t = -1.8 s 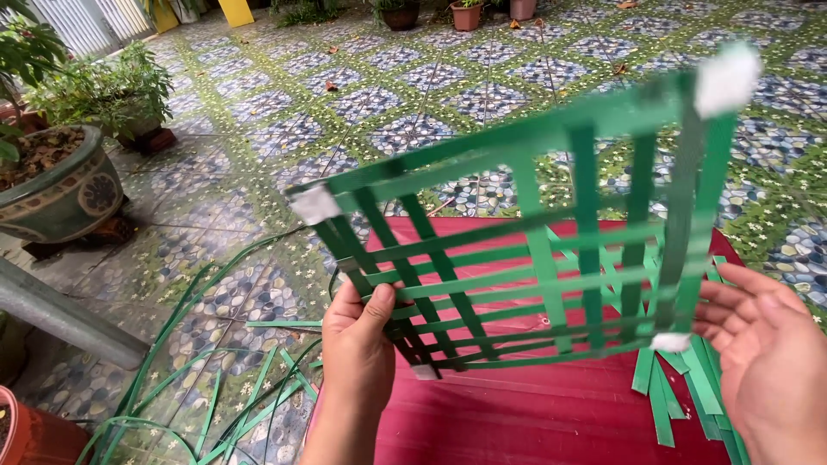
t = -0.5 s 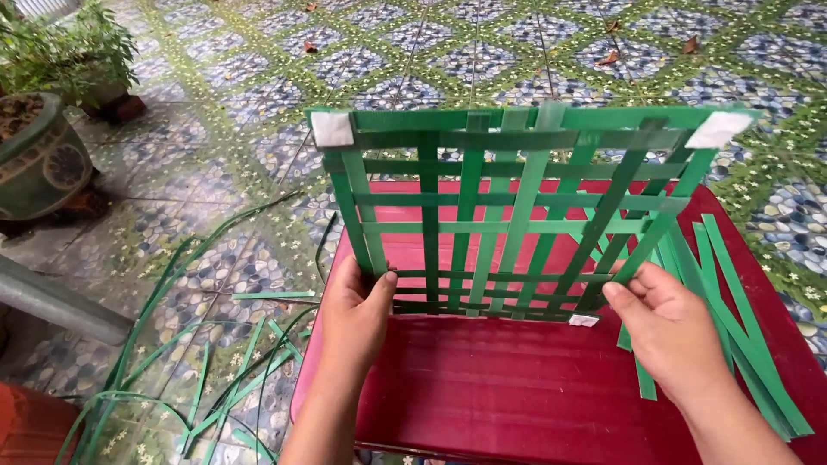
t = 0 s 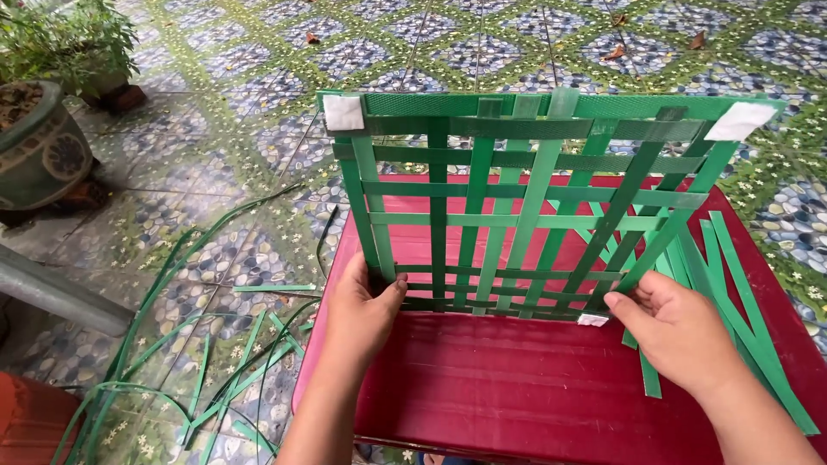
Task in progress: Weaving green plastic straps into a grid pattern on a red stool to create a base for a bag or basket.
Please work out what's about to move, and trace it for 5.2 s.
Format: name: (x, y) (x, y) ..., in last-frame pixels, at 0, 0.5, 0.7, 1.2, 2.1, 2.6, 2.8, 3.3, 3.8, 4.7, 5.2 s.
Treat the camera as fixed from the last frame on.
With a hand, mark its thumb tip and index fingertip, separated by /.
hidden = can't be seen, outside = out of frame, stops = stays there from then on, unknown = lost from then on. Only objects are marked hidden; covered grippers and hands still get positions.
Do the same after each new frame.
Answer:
woven green strap grid with white taped corners: (514, 209) (514, 220) (513, 217) (512, 221) (514, 225) (514, 224) (512, 226) (521, 215) stops
left hand: (403, 277)/(400, 263) (408, 283)/(400, 266) (406, 282)/(400, 266) (402, 269)/(397, 259) (412, 264)/(401, 262) (413, 267)/(403, 254) (410, 270)/(402, 260) (405, 267)/(401, 261) (407, 266)/(401, 263) (398, 222)/(396, 224) (405, 238)/(394, 220)
right hand: (613, 297)/(623, 318) (618, 301)/(593, 289) (613, 300)/(600, 302) (632, 287)/(634, 308) (627, 284)/(623, 276) (623, 286)/(618, 279) (622, 285)/(616, 282) (622, 284)/(619, 280) (623, 283)/(621, 287) (668, 239)/(691, 231) (649, 248)/(655, 270)

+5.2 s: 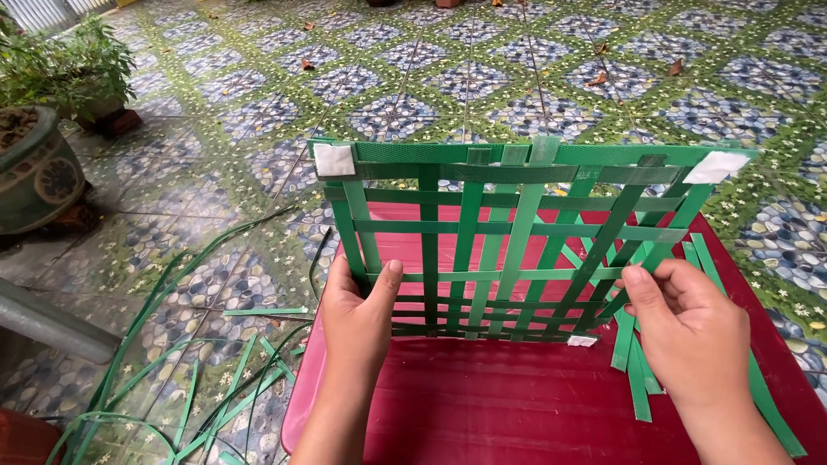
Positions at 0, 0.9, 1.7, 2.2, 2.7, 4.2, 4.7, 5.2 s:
left hand: (394, 264)/(384, 246) (398, 272)/(390, 271) (400, 272)/(389, 281) (379, 229)/(376, 249) (381, 241)/(377, 248) (373, 245)/(373, 246) (373, 245)/(365, 257) (372, 246)/(364, 255)
right hand: (631, 272)/(638, 293) (613, 283)/(631, 289) (620, 280)/(627, 286) (669, 239)/(653, 244) (654, 244)/(638, 258) (644, 260)/(651, 252) (636, 258)/(643, 265) (635, 258)/(644, 269)

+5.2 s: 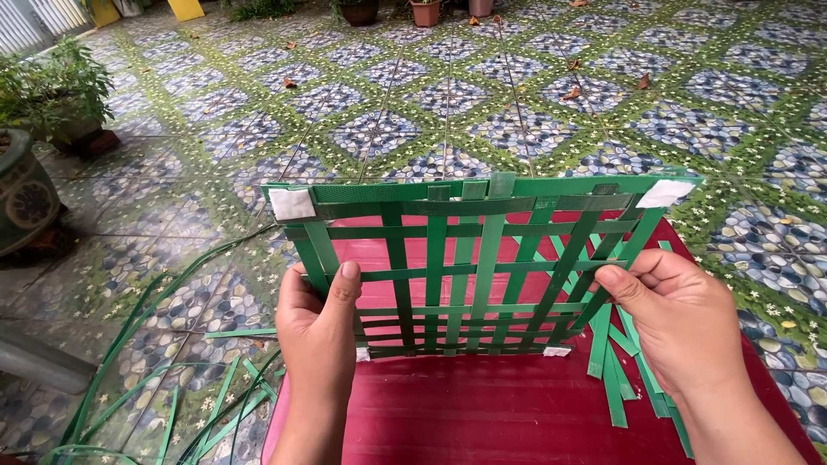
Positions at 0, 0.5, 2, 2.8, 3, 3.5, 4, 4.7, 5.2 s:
woven green strap grid with white taped corners: (472, 269) (469, 267) (469, 266) (467, 267) (464, 271) (455, 263) (433, 265) (424, 265) (426, 265)
green plastic strap: hidden hidden hidden hidden hidden (633, 306) (635, 315) (734, 288) (716, 286)
left hand: (347, 266)/(340, 275) (348, 267)/(339, 273) (346, 267)/(345, 281) (332, 271)/(339, 282) (326, 270)/(334, 274) (319, 271)/(328, 278) (296, 269)/(309, 278) stops
right hand: (601, 269)/(610, 279) (608, 271)/(619, 258) (614, 265)/(615, 259) (620, 267)/(619, 262) (618, 265)/(609, 274) (587, 352)/(624, 364) (657, 340)/(662, 362) outside outside

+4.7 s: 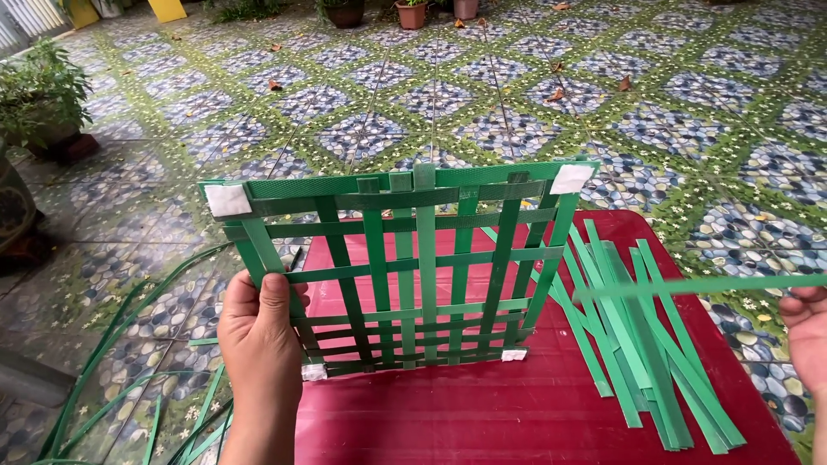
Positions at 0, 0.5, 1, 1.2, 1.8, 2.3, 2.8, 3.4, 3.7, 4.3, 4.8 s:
woven green strap grid with white taped corners: (407, 267) (408, 267) (412, 269) (412, 269) (413, 269) (414, 269) (416, 269) (416, 268) (417, 269) (419, 268) (425, 269)
green plastic strap: (711, 284) (694, 283) (655, 284) (646, 281) (653, 279) (651, 280) (625, 283) (609, 282) (599, 281) (602, 273) (578, 281)
right hand: (826, 282)/(805, 286) (824, 284)/(809, 282) (803, 278)/(776, 269) (789, 274)/(764, 266) (810, 267)/(783, 263) (802, 270)/(776, 265) (770, 270)/(746, 264) (746, 269)/(730, 262) (743, 265)/(723, 262) (766, 260)/(740, 256) (721, 267)/(700, 263)

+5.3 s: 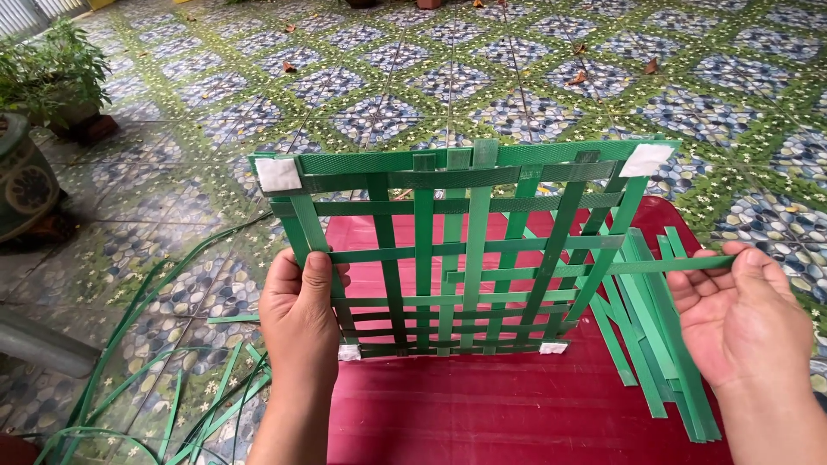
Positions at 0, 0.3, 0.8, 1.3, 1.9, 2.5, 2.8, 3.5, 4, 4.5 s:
green plastic strap: (594, 269) (624, 272) (723, 270) (716, 271) (685, 273) (696, 273) (689, 275) (656, 280) (614, 275) (638, 275)
left hand: (315, 253)/(328, 264) (316, 254)/(330, 263) (313, 255)/(326, 262) (300, 252)/(314, 260) (309, 242)/(321, 249) (310, 244)/(323, 255) (308, 243)/(322, 255) (312, 244)/(327, 251) (312, 245)/(326, 258) (313, 254)/(327, 263)
right hand: (752, 252)/(731, 248) (788, 254)/(763, 249) outside outside (814, 247)/(792, 244) (826, 255)/(820, 252) outside/(807, 251) (763, 254)/(750, 245) (695, 221)/(687, 217) (797, 258)/(747, 256)

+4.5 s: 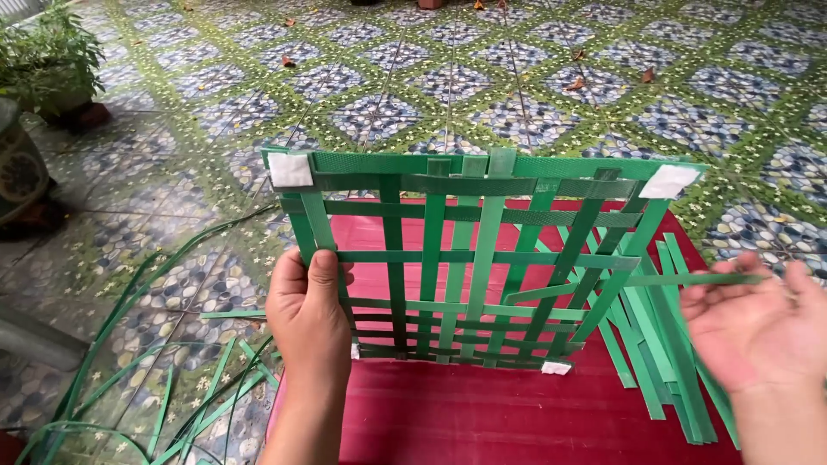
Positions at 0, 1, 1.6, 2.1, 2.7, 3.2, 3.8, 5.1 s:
woven green strap grid with white taped corners: (465, 258) (464, 267) (383, 215) (432, 233) (430, 258) (444, 264) (451, 267) (466, 283)
green plastic strap: (591, 292) (591, 292) (591, 292) (562, 260) (766, 240) (730, 244) (698, 269) (666, 256)
left hand: (320, 252)/(334, 261) (331, 297)/(337, 312) (274, 276)/(288, 295) (378, 293)/(375, 276) (332, 292)/(340, 275) (334, 289)/(346, 276) (343, 290)/(354, 278) (345, 301)/(359, 287)
right hand: (796, 268)/(748, 265) (624, 277)/(603, 282) (542, 239)/(562, 248) (555, 255)/(562, 262) (711, 256)/(721, 249) (690, 249)/(694, 245) (646, 276)/(663, 264) (655, 257)/(654, 252)

